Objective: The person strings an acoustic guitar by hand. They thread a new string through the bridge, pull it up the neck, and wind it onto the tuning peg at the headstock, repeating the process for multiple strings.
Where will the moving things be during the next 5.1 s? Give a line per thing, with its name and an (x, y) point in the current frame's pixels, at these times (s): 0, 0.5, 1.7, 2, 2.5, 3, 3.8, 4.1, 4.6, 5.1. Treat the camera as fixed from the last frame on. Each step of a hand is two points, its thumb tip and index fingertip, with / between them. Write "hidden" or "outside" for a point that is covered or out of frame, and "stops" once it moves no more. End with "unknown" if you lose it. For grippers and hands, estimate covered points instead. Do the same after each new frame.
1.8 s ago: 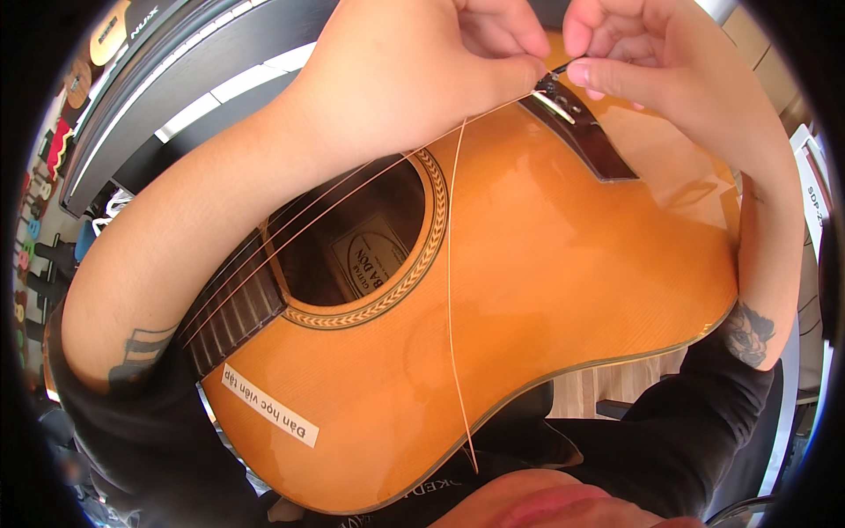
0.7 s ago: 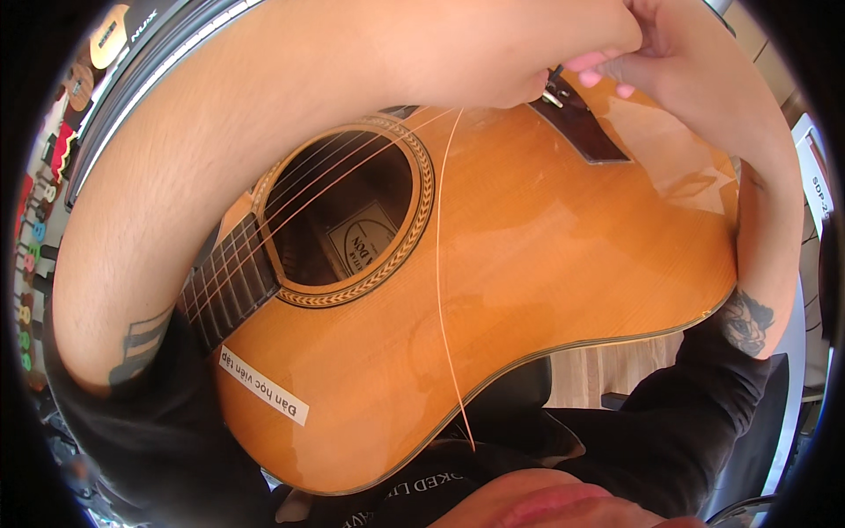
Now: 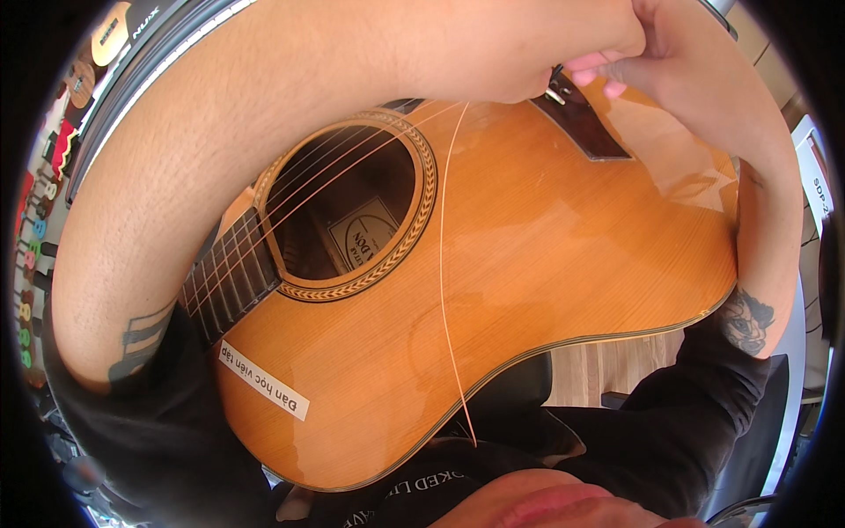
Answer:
bronze guitar string: (442, 251) (446, 249) (473, 255) (417, 257) (403, 239) (377, 243) (376, 244) (376, 244) (379, 250) (376, 260)
black bridge pin: (556, 74) (559, 69) (577, 89) (537, 68) (549, 60) (553, 44) (546, 67) (546, 74) hidden hidden
left hand: (554, 57)/(575, 57) (550, 55)/(574, 57) (549, 107)/(568, 92) (533, 93)/(506, 78) (508, 43)/(511, 36) (480, 73)/(481, 59) (497, 74)/(497, 66) (500, 77)/(497, 69) (498, 76)/(487, 69) (471, 87)/(467, 80)
right hand: (589, 78)/(582, 58) (590, 81)/(581, 58) (598, 81)/(592, 83) (560, 62)/(560, 68) (570, 45)/(568, 44) (564, 39)/(565, 38) (563, 58)/(561, 57) (562, 65)/(550, 63) (565, 80)/(543, 79) (555, 87)/(539, 78)

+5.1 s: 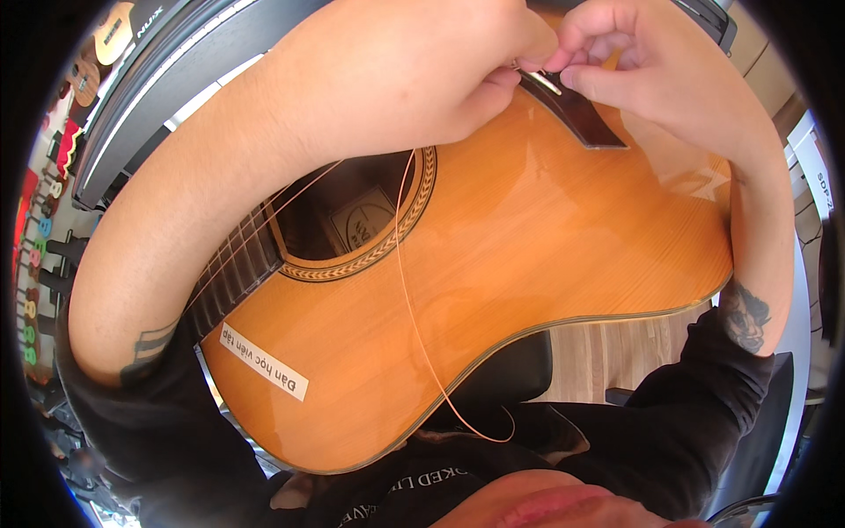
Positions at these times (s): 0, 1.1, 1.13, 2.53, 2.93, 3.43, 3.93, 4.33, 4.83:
bronze guitar string: (397, 244) (289, 319) (290, 322) (191, 393) (182, 390) (141, 346) (120, 363) (122, 381) (130, 379)
left hand: (498, 78)/(495, 71) (398, 165)/(430, 162) (399, 162)/(435, 161) (186, 345)/(234, 308) (171, 360)/(192, 356) (140, 380)/(147, 377) (119, 392)/(124, 389) (127, 396)/(130, 392) (124, 407)/(130, 405)
right hand: (579, 83)/(562, 74) (600, 135)/(598, 87) (603, 133)/(599, 85) (552, 84)/(564, 55) (229, 327)/(218, 314) (161, 341)/(174, 336) (159, 355)/(138, 347) (169, 336)/(137, 336) (166, 349)/(132, 356)

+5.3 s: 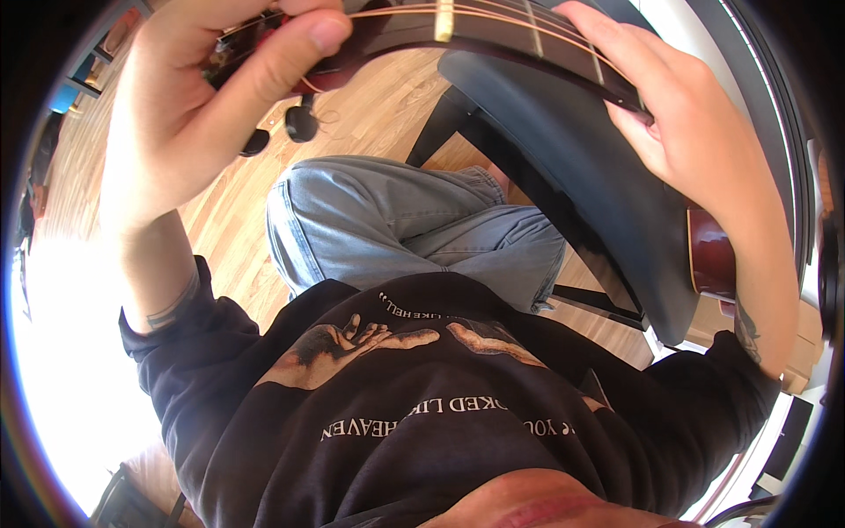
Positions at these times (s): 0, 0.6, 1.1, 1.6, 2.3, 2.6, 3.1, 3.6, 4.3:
bronze guitar string: (409, 9) (464, 61) (651, 106) (719, 114) (703, 133) (672, 152) (609, 75) (511, 53) (316, 65)
left hand: (373, 32)/(321, 47) (418, 80)/(381, 84) (537, 92)/(543, 77) (693, 110)/(643, 101) (698, 67)/(659, 62) (672, 49)/(636, 51) (581, 48)/(572, 45) (444, 37)/(456, 27) (289, 101)/(295, 79)
right hand: (626, 100)/(562, 14) (633, 132)/(594, 53) (704, 95)/(667, 48) (699, 116)/(694, 114) (692, 91)/(683, 82) (715, 94)/(710, 124) (639, 115)/(633, 96) (599, 54)/(570, 39) (351, 49)/(332, 44)

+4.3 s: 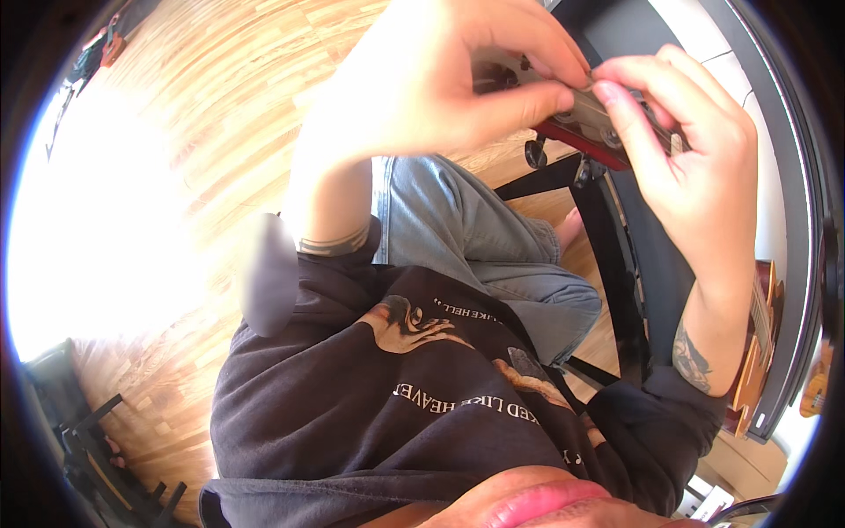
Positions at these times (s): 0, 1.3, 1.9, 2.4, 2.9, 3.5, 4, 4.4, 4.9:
bronze guitar string: (590, 82) (639, 89) (625, 74) (634, 82) (630, 78) (631, 72) (612, 73) (615, 73) (616, 81)
left hand: (548, 93)/(572, 80) (530, 82)/(547, 67) (532, 87)/(541, 67) (532, 76)/(547, 52) (529, 73)/(541, 43) (532, 74)/(549, 42) (525, 92)/(531, 68) (527, 82)/(533, 59) (536, 93)/(543, 62)
right hand: (617, 92)/(609, 76) (591, 86)/(572, 70) (588, 86)/(571, 69) (592, 80)/(580, 59) (582, 66)/(571, 64) (585, 64)/(575, 58) (580, 73)/(581, 76) (580, 79)/(591, 85) (579, 84)/(602, 98)

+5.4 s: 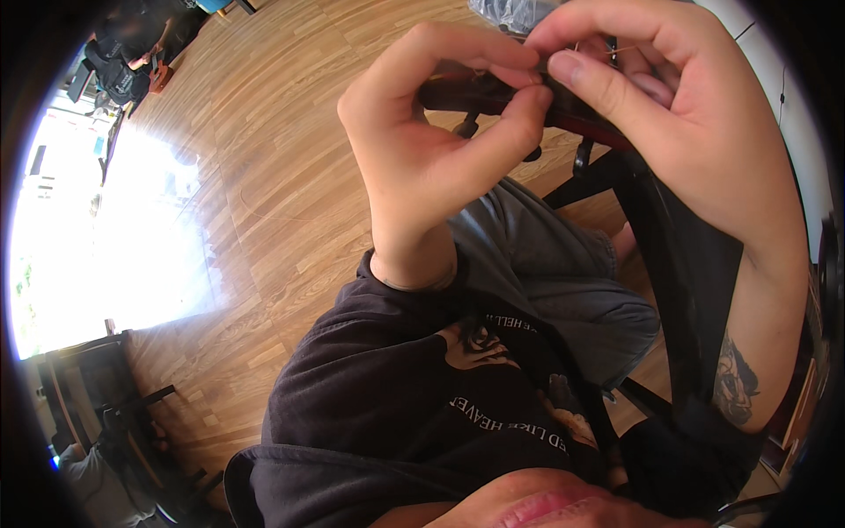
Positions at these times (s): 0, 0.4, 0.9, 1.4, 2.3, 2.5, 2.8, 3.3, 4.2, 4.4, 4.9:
bronze guitar string: (610, 51) (609, 46) (583, 58) (607, 76) stops
black tuning peg: (532, 153) (532, 153) (532, 153) (532, 153) (532, 139) (529, 140) (513, 137) (530, 131) (526, 131) (521, 142) (517, 142)
left hand: (535, 94)/(519, 52) (532, 102)/(522, 60) (531, 86)/(526, 64) (539, 88)/(532, 69) (524, 132)/(537, 122) (519, 138)/(524, 131) (520, 120)/(505, 145) (525, 123)/(536, 115) (527, 116)/(536, 107) (519, 132)/(526, 121) (521, 128)/(497, 166)
right hand: (564, 66)/(608, 84) (570, 62)/(625, 86) (579, 56)/(644, 87) (633, 64)/(717, 117) (639, 61)/(714, 111) (639, 60)/(716, 112) (641, 62)/(716, 111) (643, 62)/(716, 110) stops

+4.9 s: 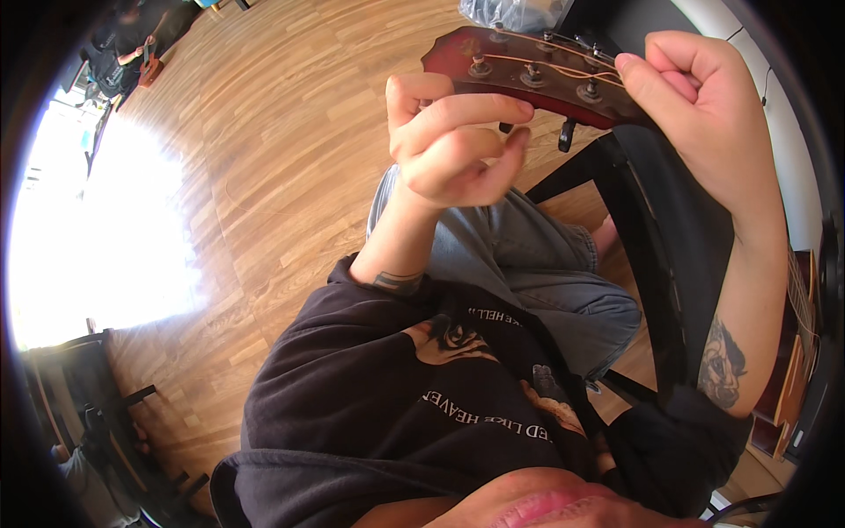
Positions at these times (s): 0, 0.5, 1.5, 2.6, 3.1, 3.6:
bronze guitar string: (588, 74) (587, 75) (581, 76) (584, 62) (601, 78) (554, 80)
left hand: (511, 116)/(488, 148) (511, 114)/(514, 111) (567, 162)/(535, 142) (373, 14)/(343, 2) (336, 50)/(309, 38) (320, 50)/(290, 39)
right hand: (629, 62)/(698, 101) (626, 61)/(697, 100) (626, 63)/(699, 108) (629, 65)/(691, 108) (620, 97)/(677, 138) (619, 68)/(689, 108)

